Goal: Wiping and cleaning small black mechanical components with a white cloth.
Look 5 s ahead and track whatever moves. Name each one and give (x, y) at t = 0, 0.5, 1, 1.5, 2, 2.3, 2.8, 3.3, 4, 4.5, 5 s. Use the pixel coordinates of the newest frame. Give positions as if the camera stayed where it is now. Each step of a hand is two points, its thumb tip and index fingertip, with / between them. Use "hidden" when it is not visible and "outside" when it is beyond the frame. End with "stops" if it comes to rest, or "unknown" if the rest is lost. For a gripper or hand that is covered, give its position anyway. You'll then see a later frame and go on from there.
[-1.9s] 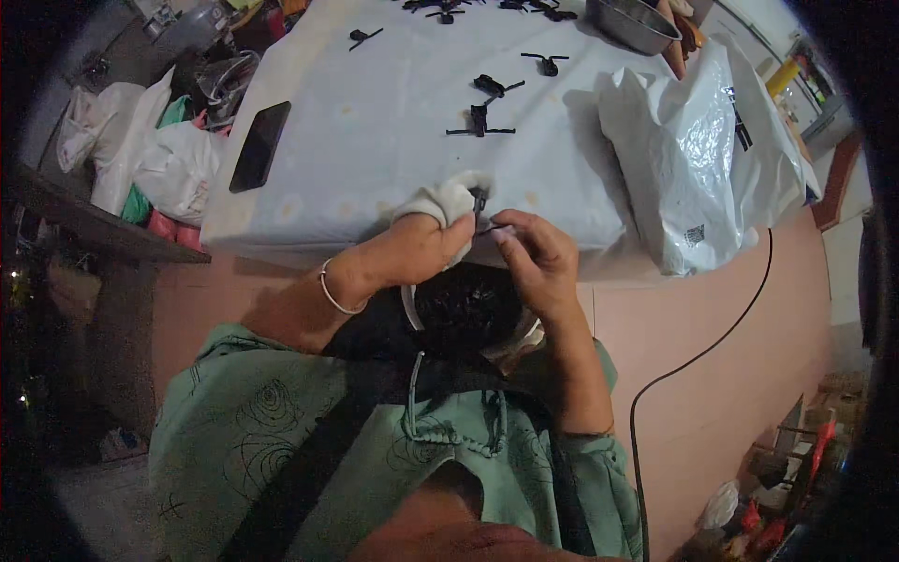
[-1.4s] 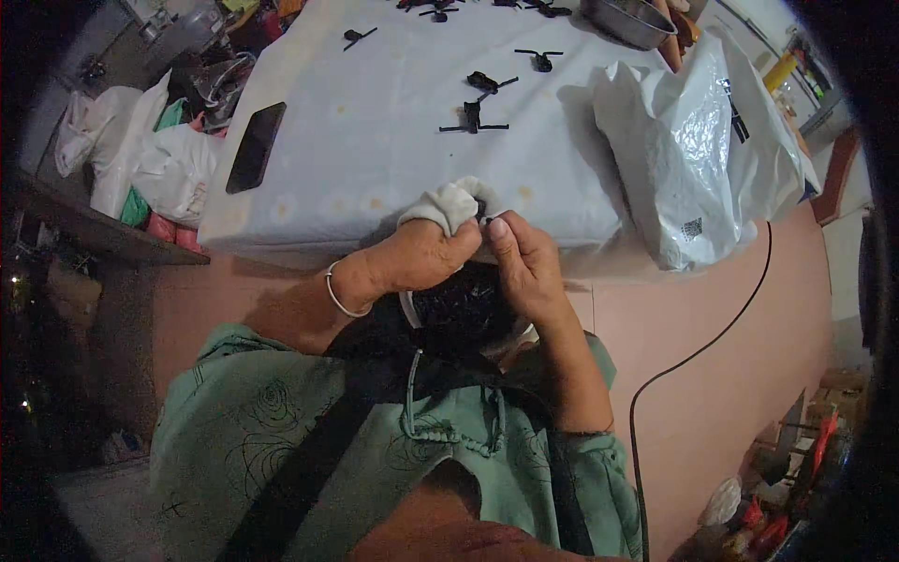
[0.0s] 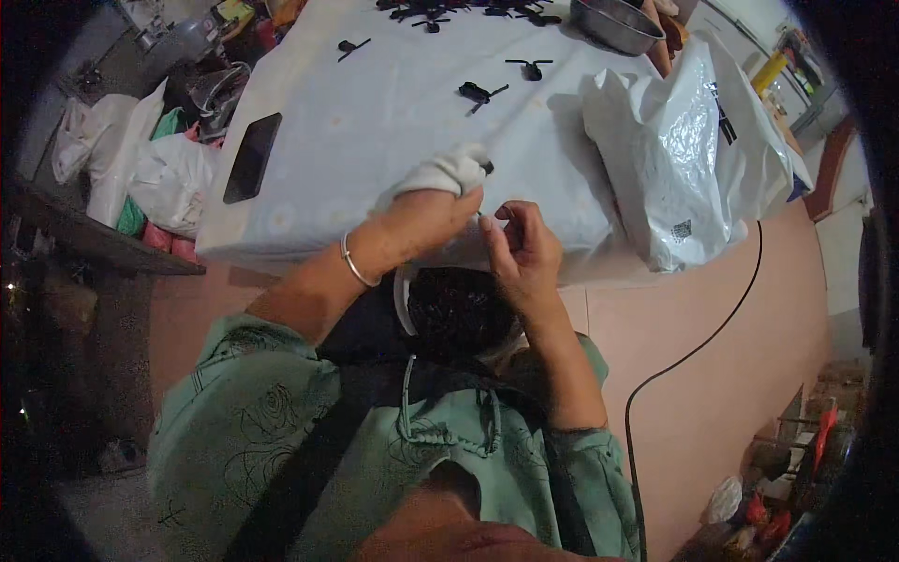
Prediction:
white cloth: (444, 171) (449, 209) (446, 230) (415, 205) (397, 219) (401, 220) (414, 228) (418, 238) (419, 240) (426, 231) (429, 230)
small black plastic component: (486, 167) (495, 214) (488, 219) (455, 207) (442, 221) (446, 216) (459, 228) stops
left hand: (481, 185)/(480, 168) (490, 233)/(497, 209) (488, 243)/(479, 241) (457, 222)/(460, 204) (444, 236)/(447, 215) (447, 234)/(445, 207) (457, 245)/(453, 238) (461, 250)/(456, 246) (461, 248)/(468, 224) (454, 240)/(462, 232) (462, 248)/(473, 234)
right hand: (492, 216)/(501, 222) (503, 216)/(506, 235) (488, 216)/(476, 233) (513, 221)/(516, 212) (470, 244)/(471, 238) (499, 240)/(496, 230) (482, 240)/(476, 248) (472, 242)/(466, 256) (478, 240)/(467, 254) (476, 258)/(484, 250) (479, 250)/(476, 264)

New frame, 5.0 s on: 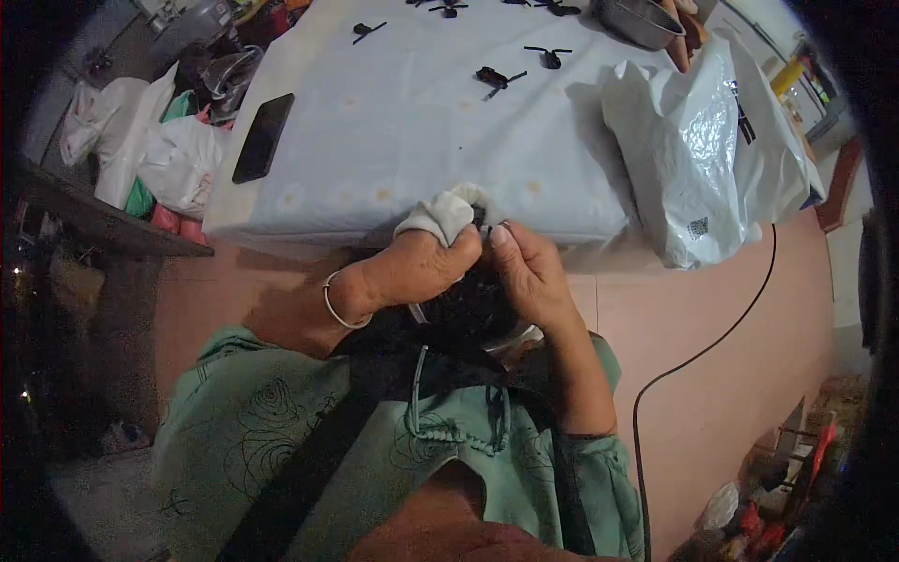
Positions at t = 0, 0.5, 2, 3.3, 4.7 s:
white cloth: (442, 214) (444, 229) (489, 183) (458, 176) (477, 153)
small black plastic component: (492, 77) (492, 77) (546, 200) (497, 178) hidden
thin metal tool: (493, 228) hidden hidden hidden (536, 219)
left hand: (476, 232)/(488, 219) (483, 253)/(488, 237) (522, 200)/(538, 198) (501, 201)/(503, 172) (510, 190)/(523, 169)
right hand: (493, 235)/(489, 250) (484, 231)/(477, 246) (516, 226)/(519, 222) (518, 218)/(511, 214) (537, 221)/(538, 250)

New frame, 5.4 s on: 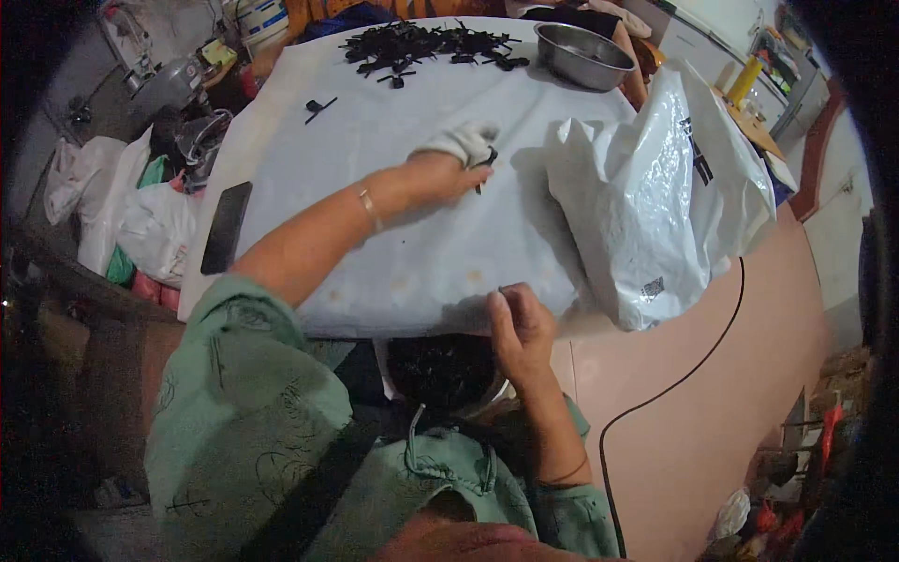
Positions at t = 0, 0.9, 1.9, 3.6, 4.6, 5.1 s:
white cloth: (458, 142) (444, 278) (432, 274) (317, 94) (425, 273) (414, 283)
small black plastic component: (487, 159) (489, 305) (463, 287) hidden hidden hidden
small black plastic component: (315, 107) (315, 107) (315, 107) hidden (451, 325) (446, 327)
left hand: (481, 171)/(493, 149) (483, 301)/(488, 276) (461, 291)/(474, 269) (336, 103)/(330, 103) (472, 292)/(460, 301) (453, 293)/(452, 298)
right hand: (487, 299)/(496, 303) (502, 295)/(493, 311) (482, 315)/(484, 309) (468, 308)/(473, 316) (459, 346)/(451, 330) (456, 350)/(445, 333)

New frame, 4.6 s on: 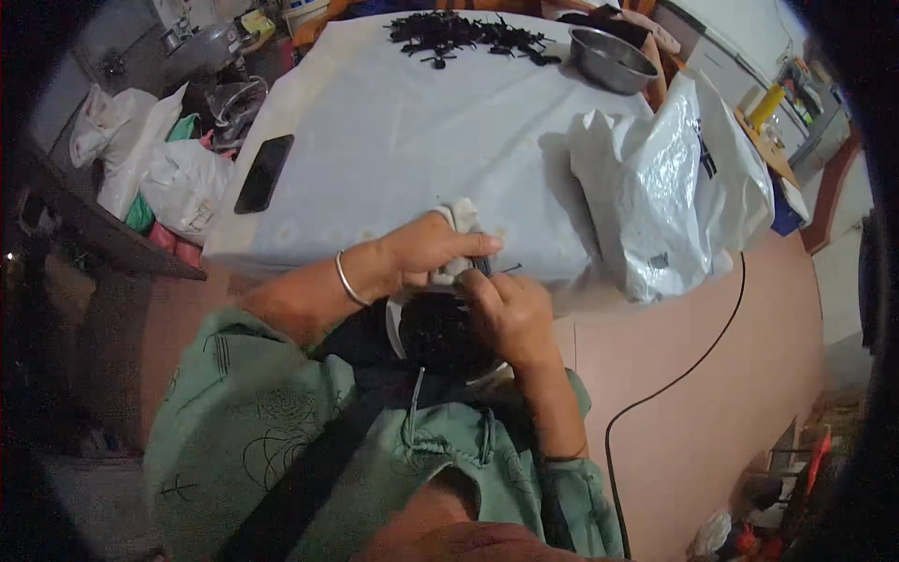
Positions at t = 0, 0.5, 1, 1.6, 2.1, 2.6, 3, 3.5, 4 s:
white cloth: (458, 222) (445, 234) (451, 249) (452, 257) (442, 225) (462, 242) (459, 257) (396, 48) (425, 27)
small black plastic component: (480, 264) (477, 274) (504, 252) (504, 255) (476, 224) (497, 247) (499, 251) hidden hidden
bunch of black plastic components: hidden hidden hidden hidden hidden hidden hidden (433, 29) (454, 31)
left hand: (499, 243)/(486, 251) (480, 246)/(478, 251) (487, 263)/(494, 250) (488, 275)/(495, 254) (475, 246)/(479, 223) (482, 264)/(495, 253) (485, 286)/(497, 267) (436, 62)/(424, 44) (460, 38)/(436, 22)
right hand: (479, 298)/(475, 279) (476, 302)/(468, 282) (480, 280)/(493, 274) (498, 264)/(487, 277) (492, 280)/(493, 275) (500, 267)/(499, 278) (493, 268)/(492, 284) (540, 280)/(540, 282) (578, 276)/(564, 287)

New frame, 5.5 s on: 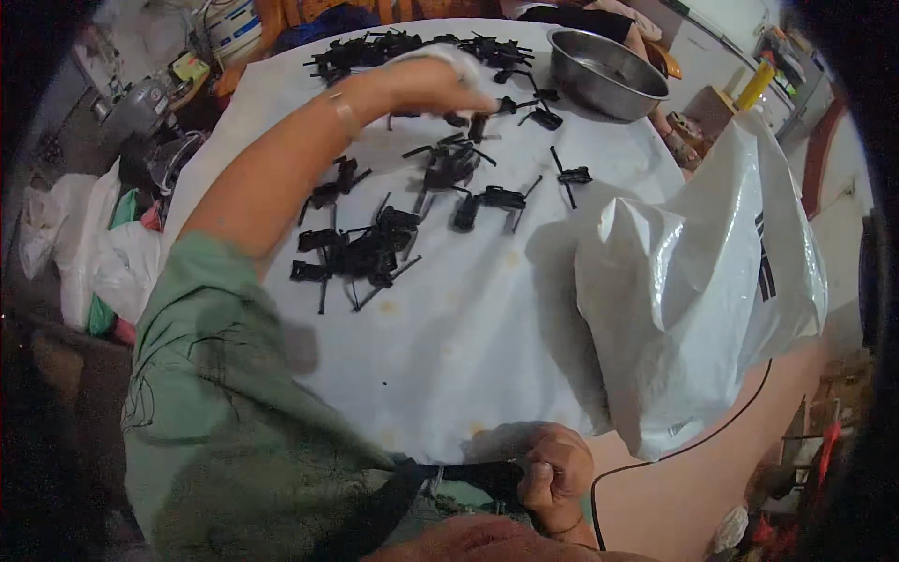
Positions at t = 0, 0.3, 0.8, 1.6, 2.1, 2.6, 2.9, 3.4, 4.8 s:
white cloth: (447, 59) (534, 90) (453, 261) (282, 326) (336, 475) (347, 469) (355, 482) (365, 489) (362, 476)
small black plastic component: hidden hidden hidden (326, 335) (391, 456) (399, 478) (408, 484) stops
left hand: (496, 121)/(466, 106) (569, 131)/(558, 98) (458, 312)/(494, 270) (312, 335)/(323, 302) (384, 491)/(378, 465) (393, 500)/(404, 469) (414, 510)/(416, 484) (408, 492)/(410, 477) (406, 489)/(410, 466)
right hand: (525, 463)/(530, 454) (514, 473)/(519, 468) (532, 403)/(528, 403) (506, 374)/(504, 352) (433, 471)/(433, 472) (418, 496)/(420, 498) (423, 485)/(433, 487) (419, 475)/(410, 475) (434, 458)/(444, 446)

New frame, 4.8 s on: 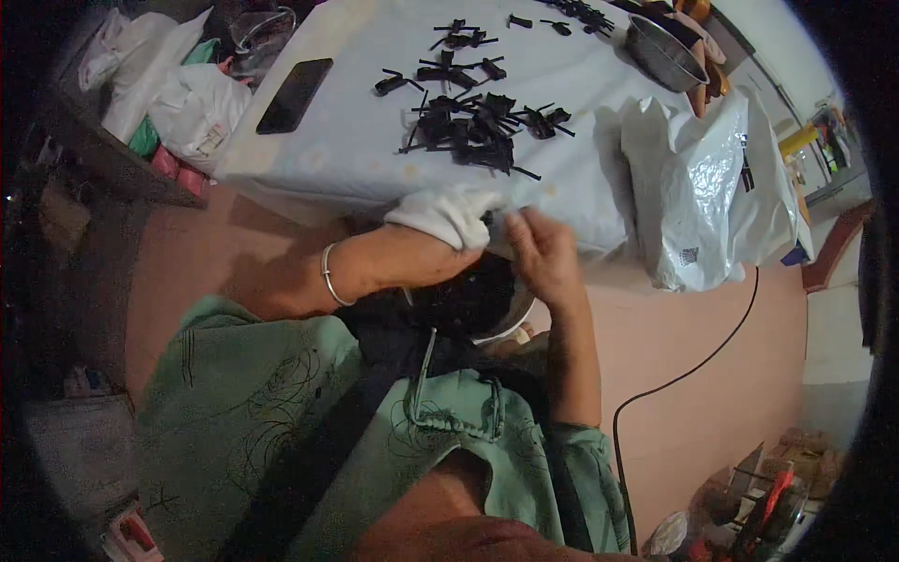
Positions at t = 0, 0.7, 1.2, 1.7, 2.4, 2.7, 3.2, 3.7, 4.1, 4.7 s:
white cloth: (445, 214) (479, 154) (485, 181) (478, 185) (453, 178) (451, 202) (403, 207) (405, 218) (395, 184) (415, 196)
small black plastic component: hidden (531, 151) (529, 199) (521, 202) (505, 195) (500, 199) (451, 207) (450, 209) (434, 180) (448, 191)
left hand: (482, 233)/(493, 210) (522, 174)/(524, 149) (523, 217)/(533, 191) (517, 218)/(526, 198) (498, 206)/(508, 189) (497, 215)/(503, 191) (448, 222)/(453, 204) (449, 227)/(454, 200) (433, 196)/(439, 170) (439, 208)/(453, 175)
right hand: (509, 216)/(511, 222) (536, 211)/(538, 208) (542, 199)/(534, 217) (528, 205)/(510, 224) (515, 204)/(494, 233) (503, 202)/(479, 222) (466, 209)/(454, 245) (457, 209)/(441, 235) (465, 227)/(465, 210) (475, 226)/(477, 220)

